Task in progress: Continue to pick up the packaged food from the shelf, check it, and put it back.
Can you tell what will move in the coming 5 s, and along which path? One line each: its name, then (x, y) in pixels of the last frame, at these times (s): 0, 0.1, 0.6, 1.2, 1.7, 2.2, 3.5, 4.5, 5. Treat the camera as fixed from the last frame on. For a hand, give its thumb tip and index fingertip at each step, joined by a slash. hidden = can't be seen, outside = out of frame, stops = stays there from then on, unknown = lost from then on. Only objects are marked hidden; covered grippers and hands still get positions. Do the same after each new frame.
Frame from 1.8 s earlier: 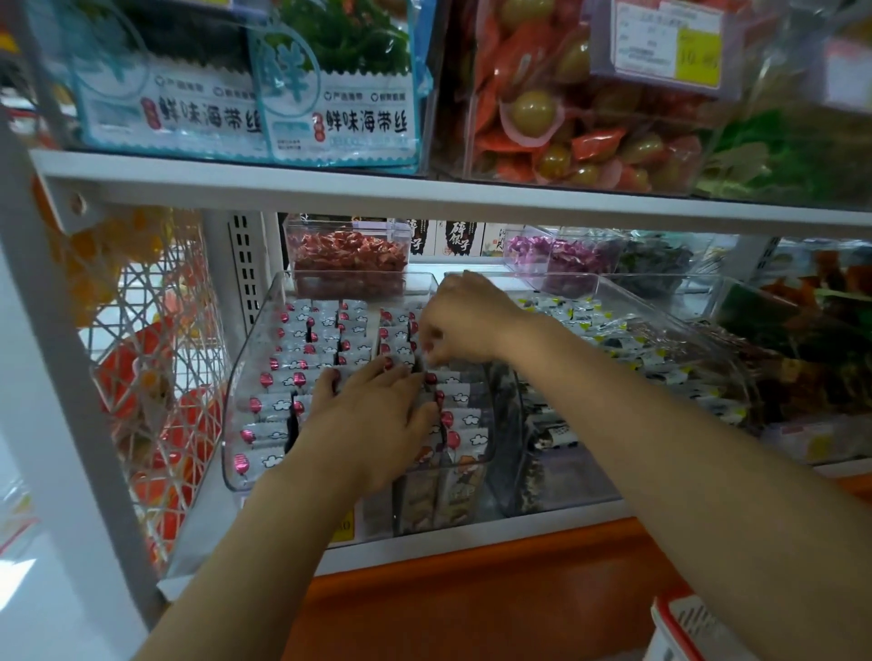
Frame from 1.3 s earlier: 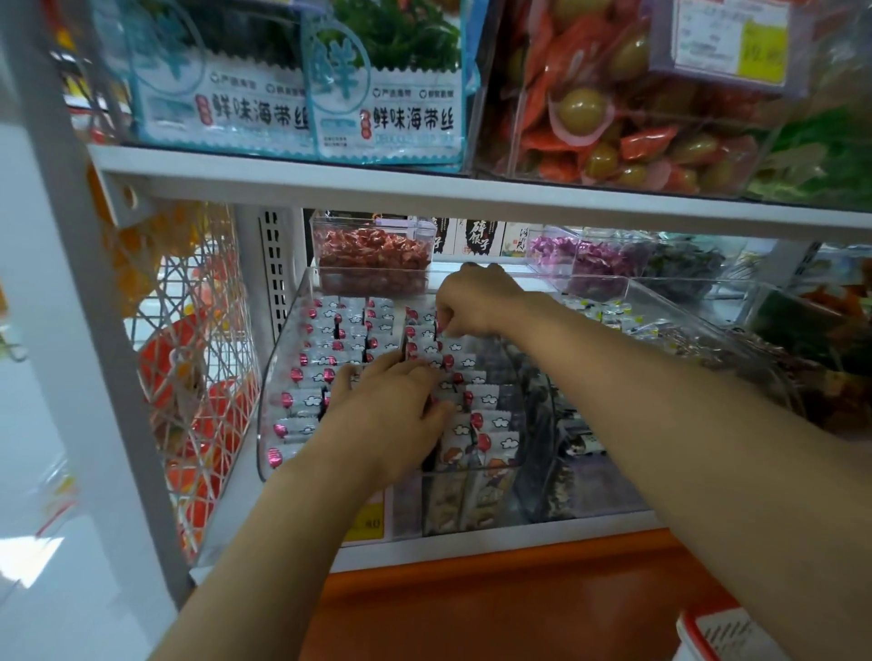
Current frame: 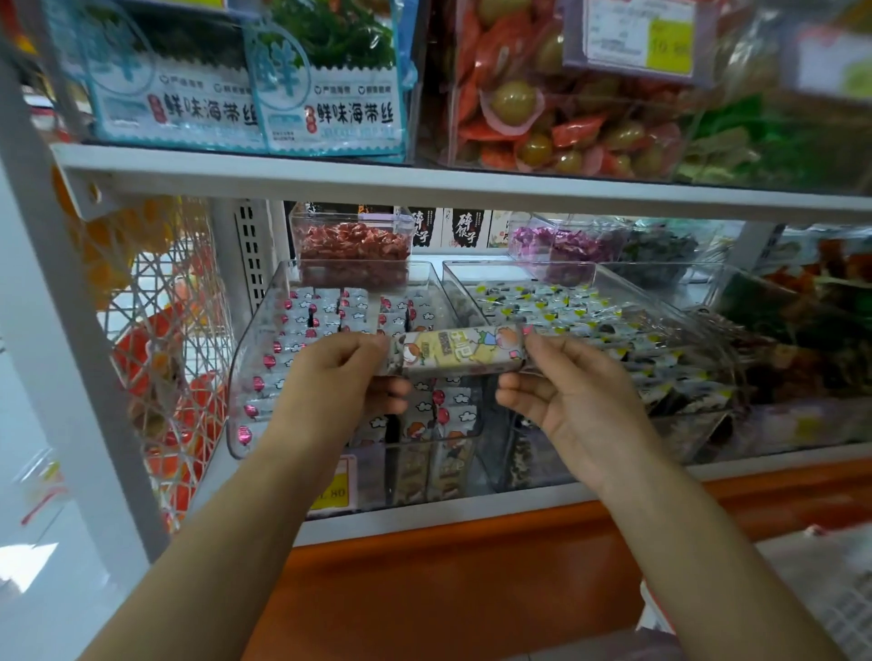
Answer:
cartoon-printed snack bar: (456, 350) (456, 349) (464, 347) (461, 353) (474, 374) (465, 396) (457, 332) (423, 330) hidden
left hand: (381, 337)/(399, 356) (377, 336)/(393, 360) (402, 358)/(408, 345) (412, 346)/(409, 335) (434, 376)/(443, 318) (432, 361)/(437, 379) (416, 316)/(436, 327) (421, 361)/(417, 342) (421, 357)/(418, 349)
right hand: (525, 337)/(515, 350) (522, 340)/(509, 349) (531, 337)/(521, 336) (504, 346)/(503, 330) (510, 350)/(513, 365) (490, 357)/(495, 375) (473, 335)/(480, 307) (435, 309)/(423, 324) (427, 294)/(419, 301)

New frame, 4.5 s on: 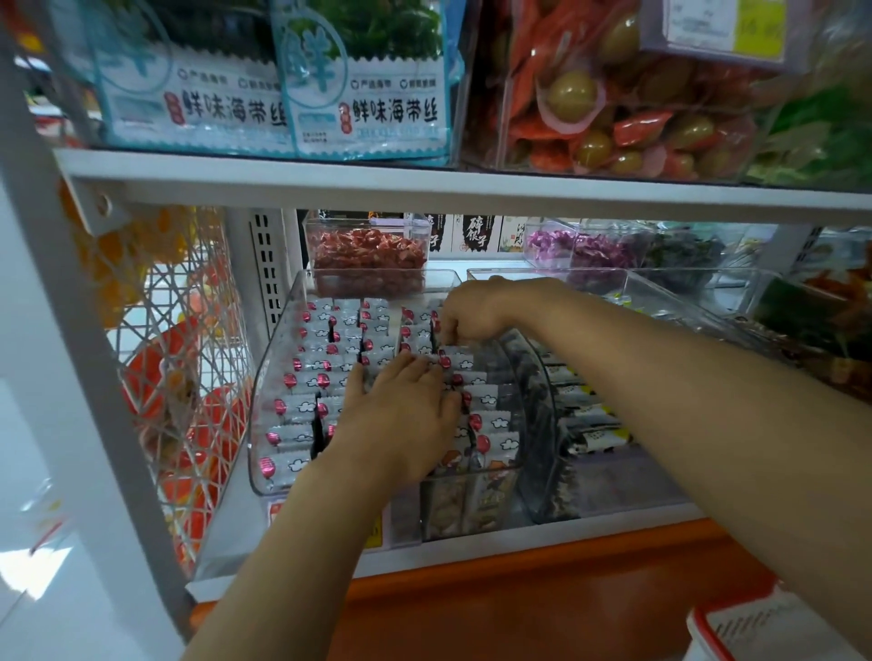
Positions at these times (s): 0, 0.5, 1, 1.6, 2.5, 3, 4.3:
cartoon-printed snack bar: hidden hidden (466, 315) (505, 373) (511, 359) (502, 375) (491, 356)
left hand: (454, 380)/(447, 358) (455, 377)/(448, 366) (426, 355)/(425, 356) (437, 348)/(465, 365) (443, 376)/(464, 337) (461, 364)/(460, 319) (452, 354)/(468, 346)
right hand: (463, 322)/(449, 337) (453, 306)/(446, 313) (496, 277)/(497, 278) (570, 341)/(566, 358) (571, 359)/(571, 353) (545, 369)/(535, 346) (532, 370)/(529, 325)

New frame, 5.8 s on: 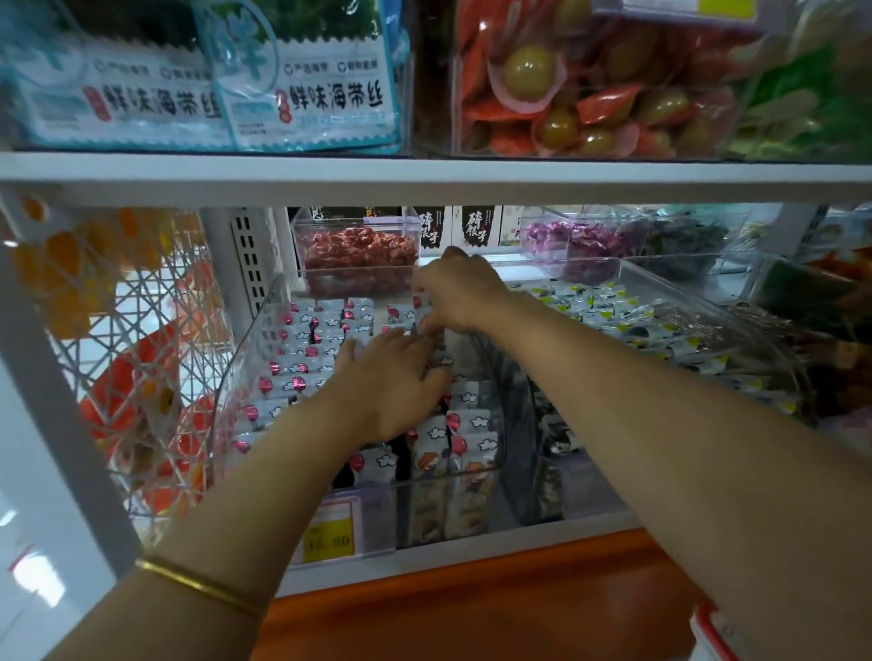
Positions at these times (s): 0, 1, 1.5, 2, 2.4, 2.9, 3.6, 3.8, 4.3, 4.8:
cartoon-printed snack bar: hidden (434, 306) (460, 361) (449, 350) (478, 362) (486, 375) (474, 406) (470, 406) (473, 353) (536, 308)
left hand: (441, 361)/(435, 341) (419, 354)/(408, 372) (397, 353)/(402, 328) (373, 329)/(390, 351) (401, 350)/(436, 340) (428, 366)/(438, 320) (429, 358)/(416, 390) (421, 355)/(415, 398) (431, 361)/(456, 353) (430, 323)/(416, 333)
right hand: (415, 324)/(415, 293) (443, 266)/(444, 269) (527, 335)/(538, 351) (539, 362)/(519, 356) (560, 343)/(550, 359) (535, 363)/(530, 352) (517, 371)/(516, 387) (514, 370)/(515, 389) (512, 370)/(523, 315) (572, 311)/(570, 320)

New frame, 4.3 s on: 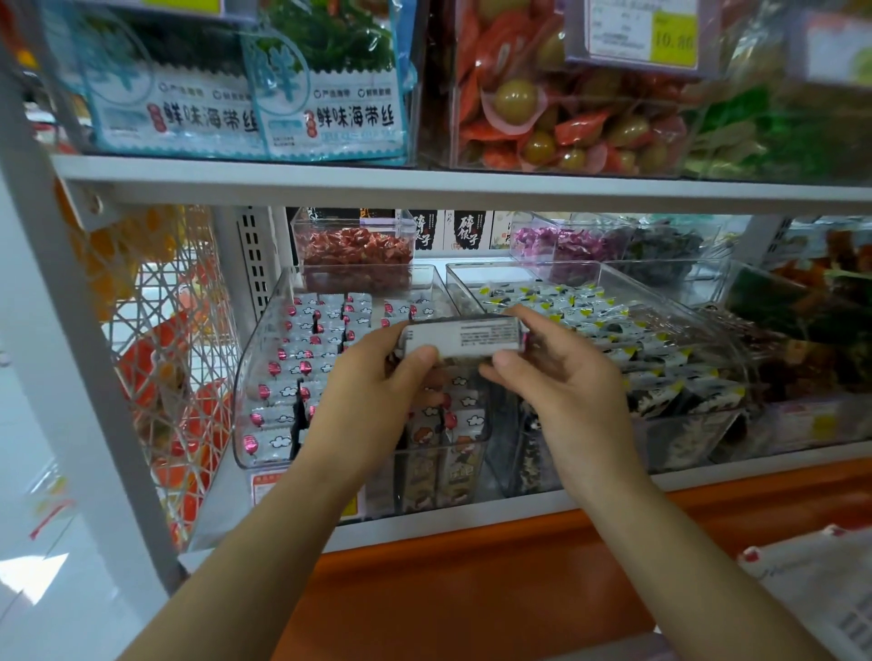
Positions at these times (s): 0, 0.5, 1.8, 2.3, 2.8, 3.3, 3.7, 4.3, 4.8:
cartoon-printed snack bar: (463, 338) (519, 302) (426, 296) hidden hidden hidden hidden hidden hidden
cartoon-printed snack bar: hidden hidden hidden hidden (419, 289) (443, 319) (424, 339) (444, 329) (426, 326)
left hand: (427, 344)/(449, 337) (424, 315)/(411, 325) (424, 321)/(417, 330) (423, 330)/(413, 341) (416, 326)/(402, 335) (425, 342)/(408, 295) (388, 359)/(392, 340) (384, 322)/(390, 335) (362, 323)/(368, 334)
right hand: (497, 353)/(507, 306) (550, 304)/(549, 313) (418, 287)/(420, 265) (429, 272)/(420, 273) (435, 262)/(430, 242) (490, 277)/(499, 286) (488, 309)/(479, 319) (511, 308)/(508, 315) (486, 332)/(475, 298)

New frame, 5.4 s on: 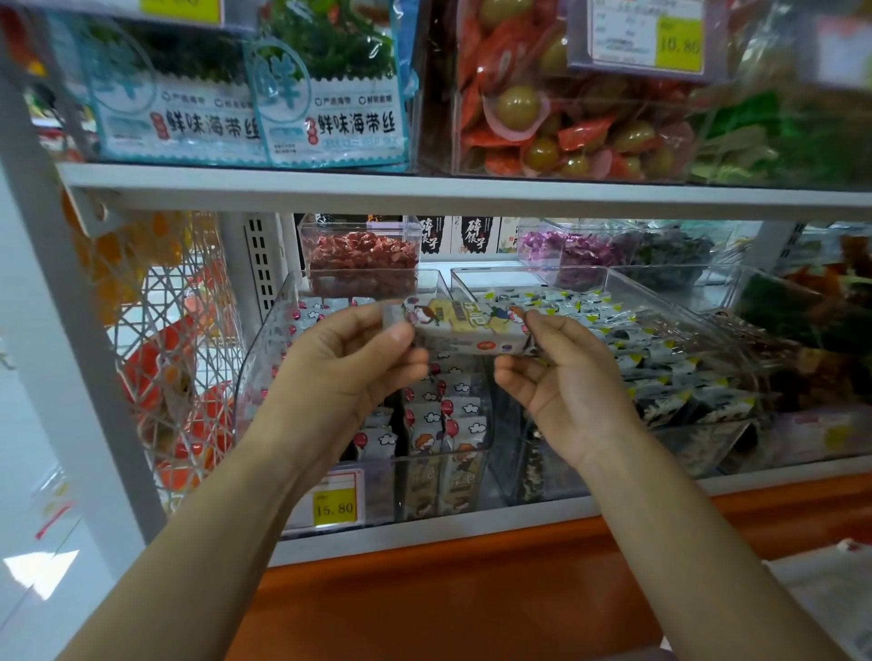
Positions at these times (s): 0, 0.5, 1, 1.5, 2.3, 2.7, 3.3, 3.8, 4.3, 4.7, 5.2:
cartoon-printed snack bar: (463, 327) (467, 330) (448, 323) (456, 328) (453, 350) (464, 363) (440, 375) (455, 328) (474, 262) (437, 266) (422, 305)
left hand: (405, 336)/(420, 324) (406, 325)/(406, 321) (376, 322)/(387, 325) (384, 330)/(393, 335) (405, 344)/(411, 315) (422, 356)/(429, 321) (397, 331)/(416, 358) (420, 327)/(421, 299) (440, 318)/(424, 319) (442, 327)/(434, 340) (406, 314)/(398, 327)
right hand: (520, 314)/(519, 324) (517, 327)/(506, 325) (503, 317)/(494, 322) (513, 323)/(515, 320) (493, 340)/(483, 316) (498, 323)/(494, 351) (481, 333)/(470, 353) (486, 316)/(485, 306) (484, 249)/(497, 261) (440, 258)/(446, 252) (438, 291)/(423, 290)

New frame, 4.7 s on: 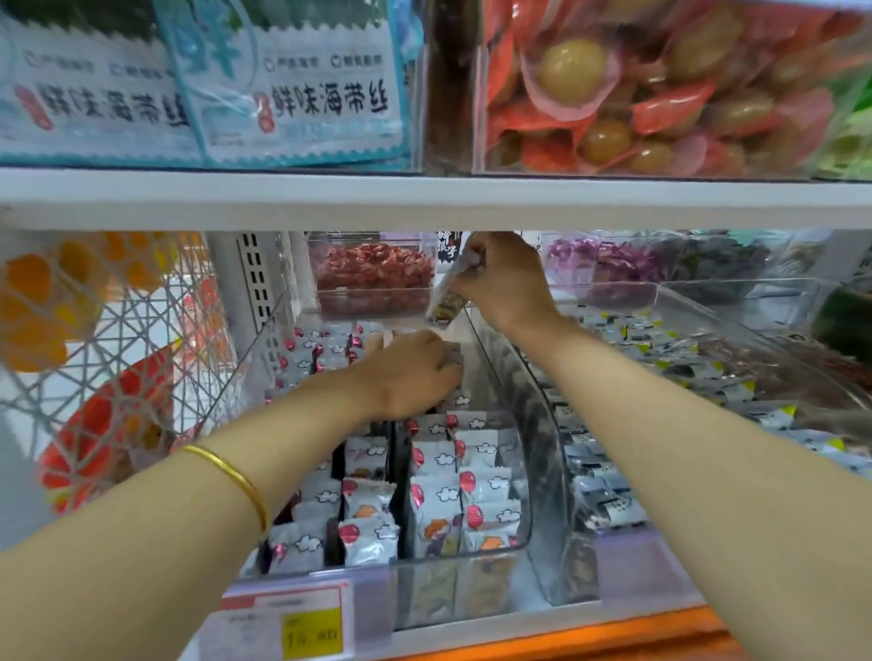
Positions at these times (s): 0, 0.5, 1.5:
cartoon-printed snack bar: (454, 288) (436, 331) hidden
left hand: (459, 361)/(450, 374) (417, 343)/(408, 358) (423, 344)/(403, 366)
right hand: (457, 277)/(464, 271) (455, 314)/(438, 313) (453, 317)/(437, 321)

